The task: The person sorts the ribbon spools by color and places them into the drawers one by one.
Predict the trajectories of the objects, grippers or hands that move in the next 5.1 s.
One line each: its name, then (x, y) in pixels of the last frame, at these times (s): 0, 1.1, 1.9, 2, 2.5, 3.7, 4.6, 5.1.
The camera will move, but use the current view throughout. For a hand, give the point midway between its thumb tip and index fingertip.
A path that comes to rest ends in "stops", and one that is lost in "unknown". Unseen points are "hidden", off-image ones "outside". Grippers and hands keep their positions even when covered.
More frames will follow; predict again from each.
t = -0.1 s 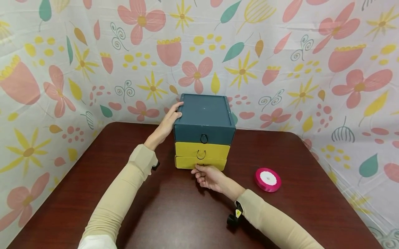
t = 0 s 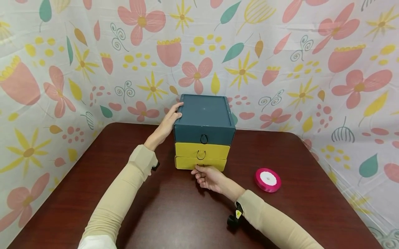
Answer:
yellow drawer with black loop handle: (199, 163) (200, 174) (200, 178) (200, 179) (201, 182) stops
right hand: (201, 170) (200, 188) (201, 197) (201, 198) (201, 203) (213, 193) (263, 172) (264, 178)

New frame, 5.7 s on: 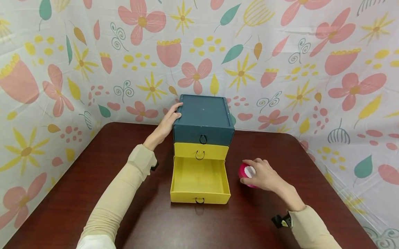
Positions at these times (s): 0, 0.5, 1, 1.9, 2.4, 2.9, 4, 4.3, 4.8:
yellow drawer with black loop handle: (199, 184) (199, 184) (199, 184) (199, 184) (199, 184) (200, 184) (199, 179) (200, 176) (200, 169)
pink ribbon spool: (251, 174) (231, 171) (209, 175) (200, 176) (201, 175) (201, 175) (201, 168) (201, 164) (201, 160)
right hand: (249, 171) (230, 170) (208, 174) (203, 173) (210, 215) (199, 204) (198, 193) (199, 187) (200, 177)

